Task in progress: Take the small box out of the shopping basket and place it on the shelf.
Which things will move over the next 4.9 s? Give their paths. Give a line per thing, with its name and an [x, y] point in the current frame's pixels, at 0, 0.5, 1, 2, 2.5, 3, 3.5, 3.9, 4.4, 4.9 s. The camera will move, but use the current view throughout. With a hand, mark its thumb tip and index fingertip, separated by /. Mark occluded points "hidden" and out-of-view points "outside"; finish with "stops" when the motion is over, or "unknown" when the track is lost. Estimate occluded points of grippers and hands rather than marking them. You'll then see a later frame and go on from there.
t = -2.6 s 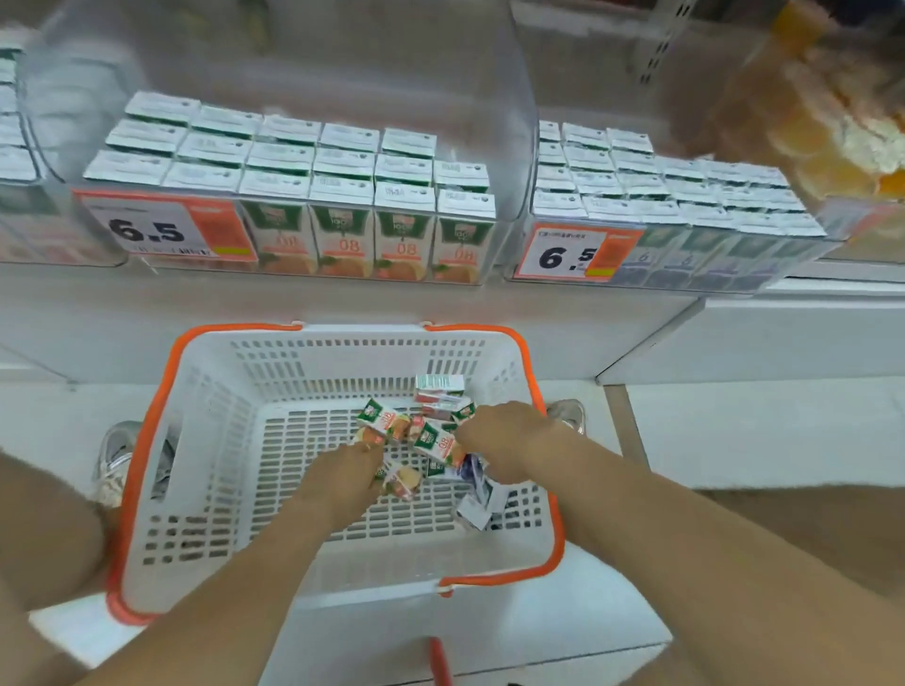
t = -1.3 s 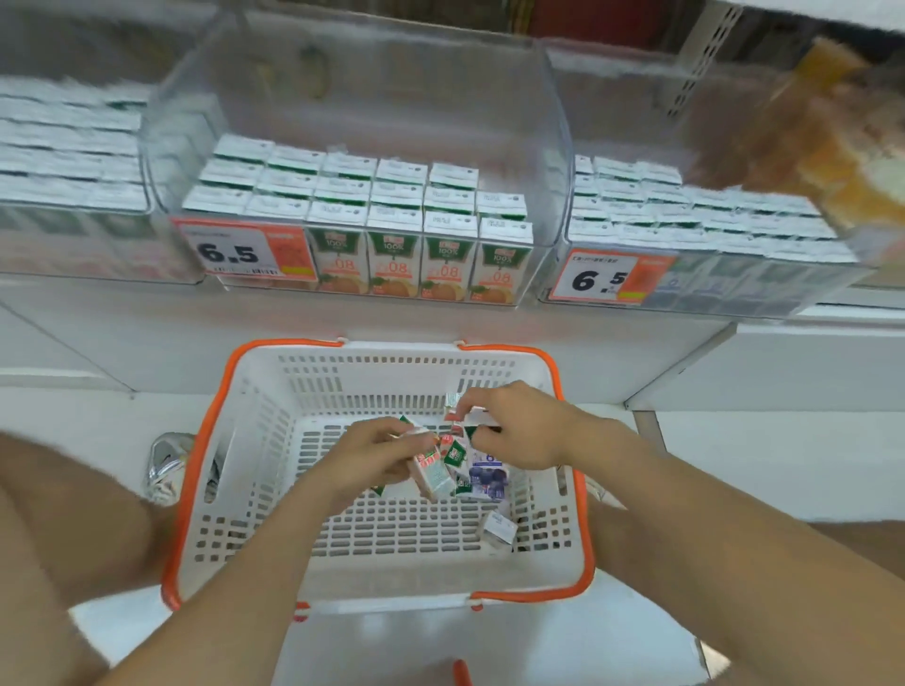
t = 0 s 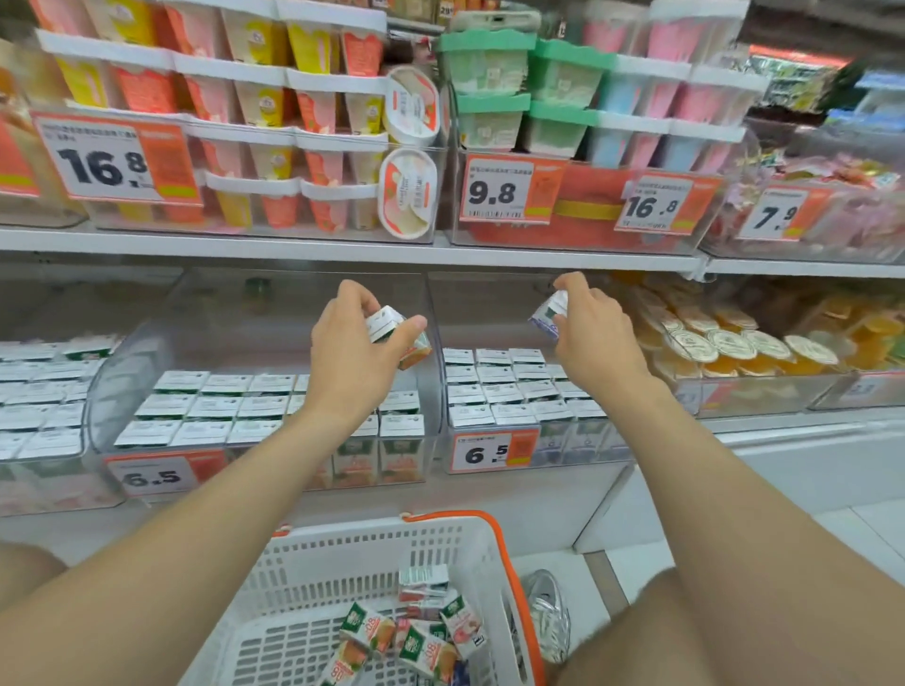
small orange juice carton: [400, 337] [407, 375] [400, 380] stops
small purple grape juice carton: [550, 313] [550, 353] stops
small orange juice carton: [344, 663] [344, 663] [344, 663] [344, 663] [341, 668] [323, 645] [244, 593] [81, 441] outside outside
small pink peach juice carton: [462, 625] [462, 625] [462, 625] [462, 625] [436, 616] [393, 607] [323, 548] [218, 446] outside outside
left hand: [419, 318]/[376, 322] [420, 376]/[412, 379] [376, 387]/[391, 381] outside/[329, 678] outside/[319, 681] [336, 656]/[311, 655] [258, 583]/[254, 540] [110, 405]/[54, 391] outside outside
right hand: [567, 330]/[562, 289] [581, 366]/[540, 340] [515, 366]/[505, 376] [462, 651]/[433, 608] [436, 622]/[435, 597] [387, 620]/[389, 583] [265, 593]/[319, 551] [180, 453]/[207, 413] outside outside

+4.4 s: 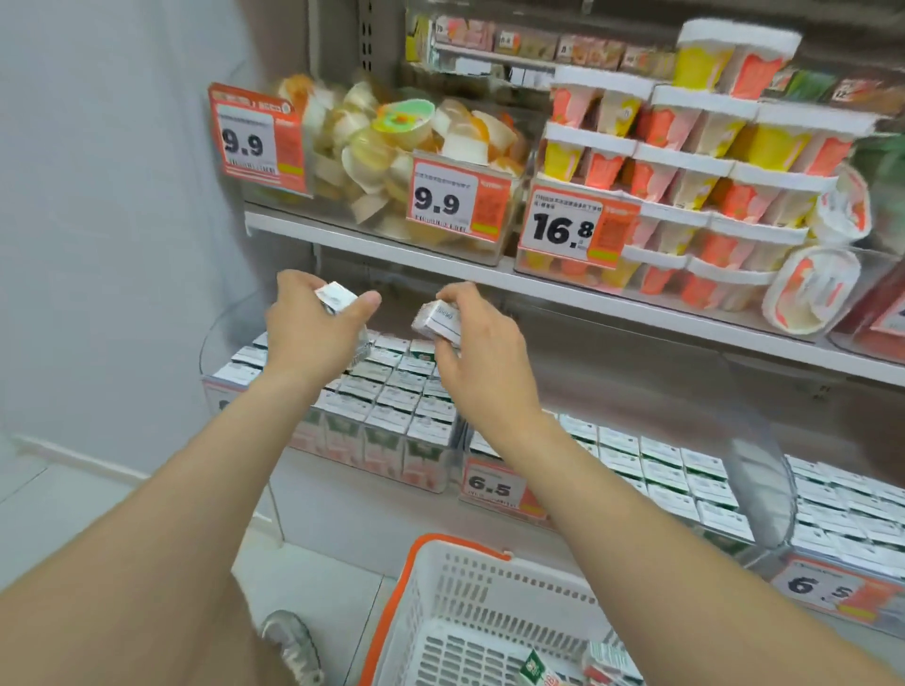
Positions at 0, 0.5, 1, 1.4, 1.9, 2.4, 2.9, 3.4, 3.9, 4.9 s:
small orange juice carton: [344, 314] [254, 307] [285, 308] [373, 318] [533, 373] [522, 372] [502, 385] stops
small pink peach juice carton: [437, 322] [334, 290] [323, 301] [321, 305] stops
small orange juice carton: [539, 672] [539, 672] [539, 672] [539, 672] [539, 672] [539, 672] [539, 672] [539, 672] [539, 672] [507, 681]
left hand: [373, 289]/[326, 291] [289, 305]/[239, 296] [302, 325]/[272, 288] [397, 319]/[362, 305] [535, 374]/[539, 347] [455, 384]/[471, 379] [476, 389]/[470, 399] [462, 398]/[477, 404] [538, 651]/[530, 627] outside/[523, 647]
right hand: [443, 342]/[440, 304] [335, 300]/[331, 275] [323, 297]/[319, 306] [393, 313]/[370, 296] [551, 349]/[536, 343] [525, 375]/[531, 356] [517, 386]/[523, 404] [516, 385]/[511, 364] [607, 672]/outside outside

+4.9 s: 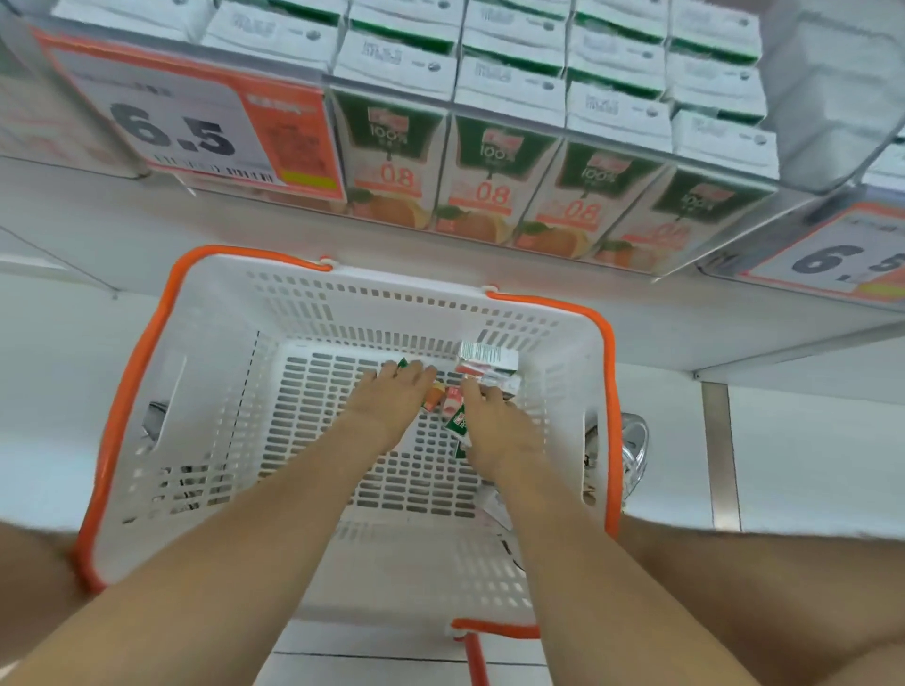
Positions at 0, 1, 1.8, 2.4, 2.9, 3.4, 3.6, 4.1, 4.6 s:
small orange juice carton: [419, 385] [345, 412] outside outside outside stops
small orange juice carton: [460, 421] [416, 426] outside outside outside stops
left hand: [379, 414]/[425, 360] [362, 385]/[357, 355] unknown
right hand: [476, 453]/[471, 392] [421, 411]/[408, 371] outside outside [453, 263]/[477, 312] [555, 491]/[550, 495] [544, 487]/[542, 495] [519, 487]/[514, 478] [491, 500]/[499, 480]

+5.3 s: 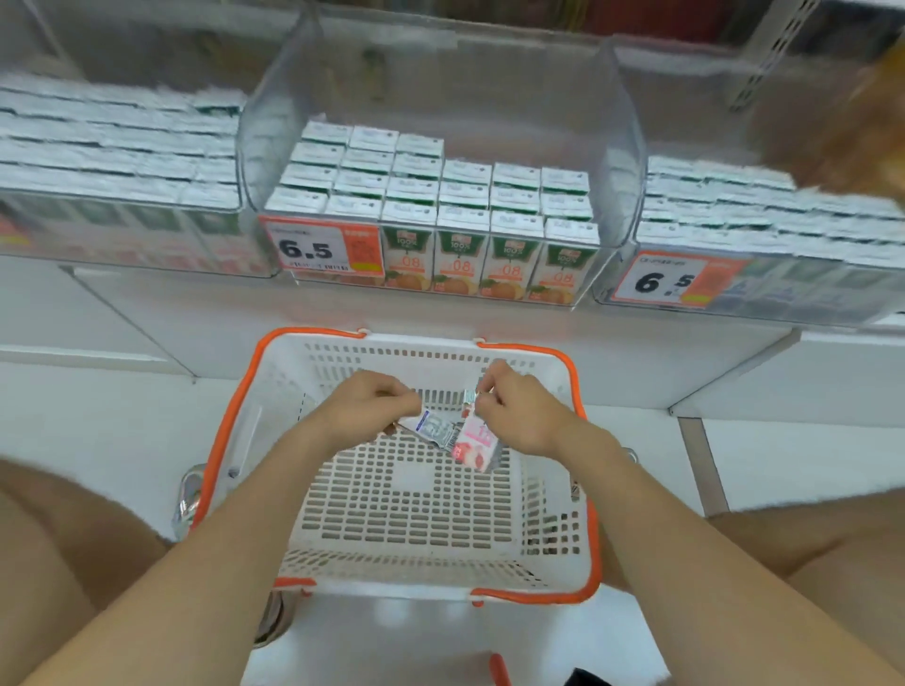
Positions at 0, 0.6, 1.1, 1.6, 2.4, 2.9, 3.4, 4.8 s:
small purple grape juice carton: [431, 427] [242, 226] outside outside [5, 39] [42, 17] [193, 61] [850, 155]
small pink peach juice carton: [477, 436] [332, 266] [36, 7] [57, 32] hidden hidden [79, 69] [79, 69]
left hand: [414, 404]/[411, 416] [260, 185]/[246, 155] outside outside [61, 103]/outside [97, 78]/outside [209, 76]/outside [730, 218]/[700, 204]
right hand: [482, 395]/[484, 398] [367, 227]/[349, 188] [84, 29]/outside [118, 51]/[92, 14] [173, 78]/[191, 113] [159, 88]/[217, 118] [240, 21]/outside [888, 194]/[878, 137]

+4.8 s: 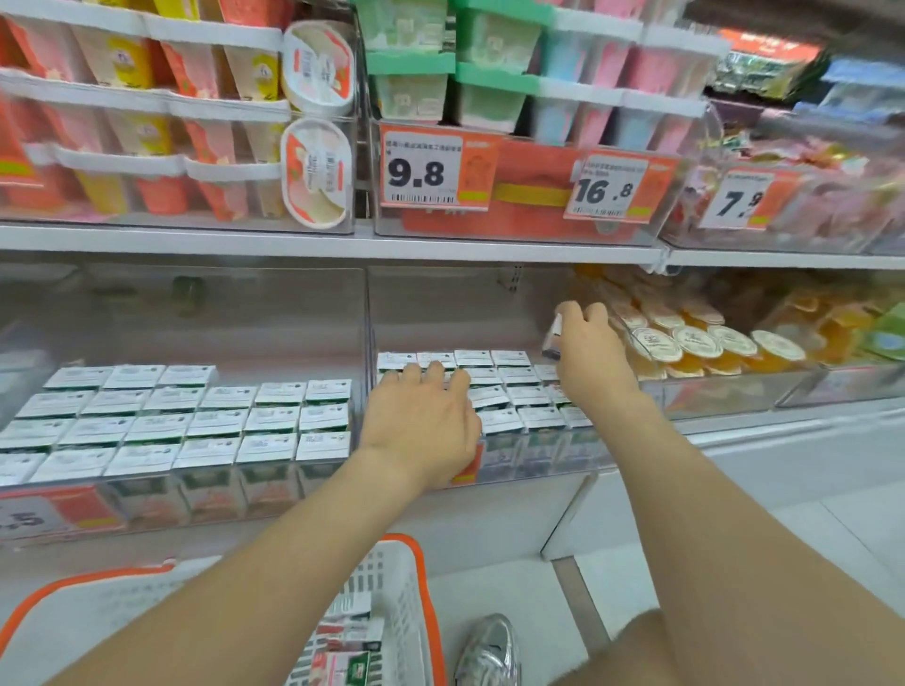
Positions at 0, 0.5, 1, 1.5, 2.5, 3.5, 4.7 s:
small purple grape juice carton: [556, 335] [539, 355] [539, 358] [539, 358] [539, 358] [539, 358] hidden
small pink peach juice carton: [342, 669] [342, 669] [342, 669] [342, 669] [339, 682] outside outside
small pink peach juice carton: [351, 629] [351, 629] [351, 629] [351, 629] [350, 629] [178, 670] outside
left hand: [465, 405]/[448, 391] [464, 412]/[450, 395] [340, 569]/[328, 583] outside outside/[319, 667] outside/[77, 679] outside
right hand: [586, 363]/[566, 323] [575, 367]/[546, 351] [389, 527]/[401, 544] [341, 661]/[334, 671] [344, 619]/[349, 598] [83, 674]/outside outside

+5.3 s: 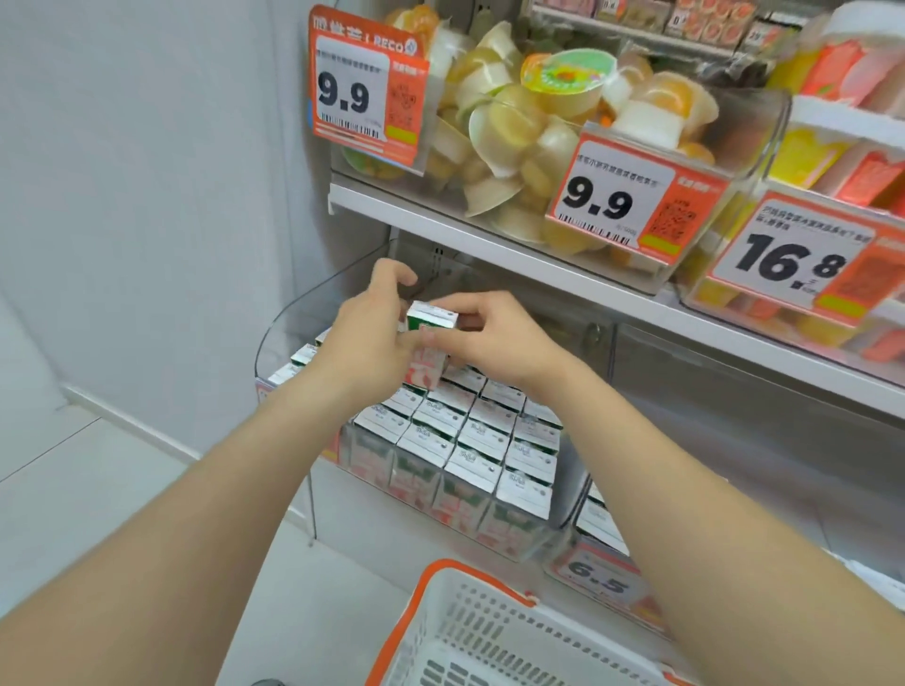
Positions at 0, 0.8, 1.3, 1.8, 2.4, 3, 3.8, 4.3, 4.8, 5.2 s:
small pink peach juice carton: [428, 342] [475, 341] [482, 344] stops
small pink peach juice carton: outside outside outside outside outside outside [585, 432] [512, 356] [516, 363] [520, 370]
left hand: [413, 330]/[411, 279] [449, 439]/[432, 372] [613, 593]/[589, 588] outside outside outside [464, 466]/[464, 397] [471, 461]/[450, 384] [374, 457]/[385, 413] [360, 428]/[370, 422]
right hand: [424, 332]/[417, 317] [490, 350]/[485, 339] [668, 622]/[637, 603] outside outside outside [566, 434]/[594, 407] [527, 352]/[524, 349] [463, 401]/[466, 377] [457, 507]/[461, 481]

